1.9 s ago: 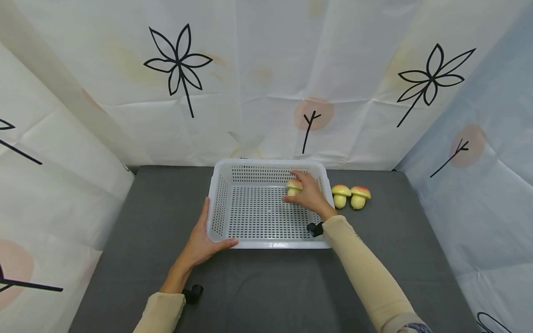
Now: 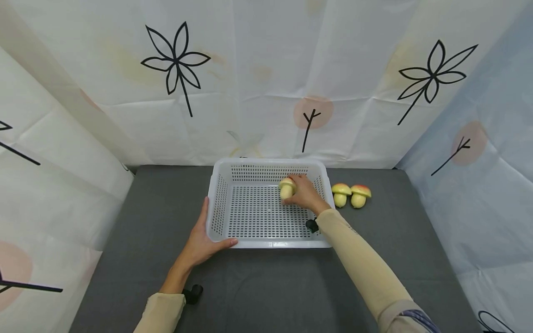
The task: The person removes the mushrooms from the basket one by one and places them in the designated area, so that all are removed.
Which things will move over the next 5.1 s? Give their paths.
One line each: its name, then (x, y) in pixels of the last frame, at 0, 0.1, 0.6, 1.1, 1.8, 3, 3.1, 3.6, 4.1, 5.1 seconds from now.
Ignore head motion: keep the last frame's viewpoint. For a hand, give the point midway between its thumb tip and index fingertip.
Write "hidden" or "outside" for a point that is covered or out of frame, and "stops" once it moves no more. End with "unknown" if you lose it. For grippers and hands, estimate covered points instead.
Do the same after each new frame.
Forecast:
toy mushroom with a reddish-yellow cap: (287, 189) (287, 189) (287, 188) (285, 186) (287, 182) (324, 184) (327, 184) (350, 181) (366, 185) (386, 199)
right hand: (284, 190) (284, 190) (285, 190) (283, 188) (284, 184) (321, 186) (324, 186) (348, 183) (365, 187) (384, 200)

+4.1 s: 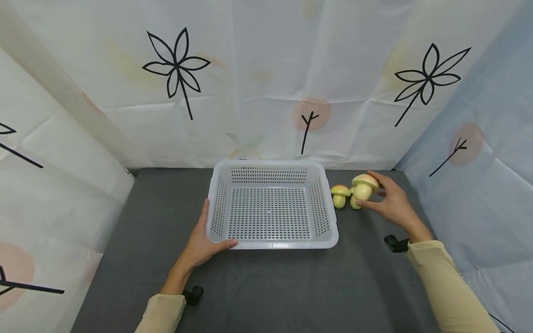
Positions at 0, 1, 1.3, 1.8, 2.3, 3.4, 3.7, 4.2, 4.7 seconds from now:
toy mushroom with a reddish-yellow cap: (364, 186) (384, 199) (382, 202) stops
right hand: (364, 188) (383, 200) (382, 203) (377, 200) (376, 200) (378, 199) (375, 193) (342, 193) (325, 198)

